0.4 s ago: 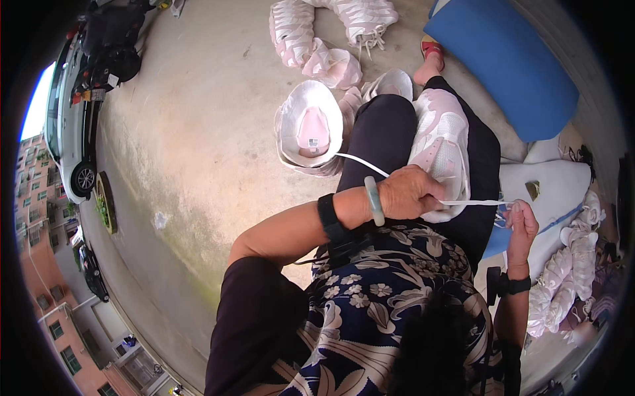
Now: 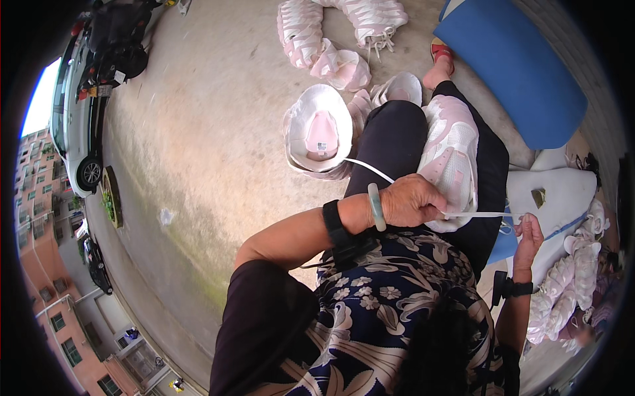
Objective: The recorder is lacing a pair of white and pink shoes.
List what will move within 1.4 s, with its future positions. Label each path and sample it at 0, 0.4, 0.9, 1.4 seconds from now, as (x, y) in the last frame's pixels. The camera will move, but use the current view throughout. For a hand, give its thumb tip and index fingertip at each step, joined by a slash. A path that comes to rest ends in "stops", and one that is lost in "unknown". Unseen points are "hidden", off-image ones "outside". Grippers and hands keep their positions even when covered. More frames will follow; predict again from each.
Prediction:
white shoelace: (468, 214) (473, 211) (469, 170) (464, 155)
left hand: (438, 217)/(442, 213) (435, 202)/(437, 199) (462, 176)/(463, 167) (454, 156)/(449, 146)
right hand: (527, 218)/(522, 216) (507, 208)/(510, 199) (475, 176)/(471, 169) (476, 162)/(474, 157)

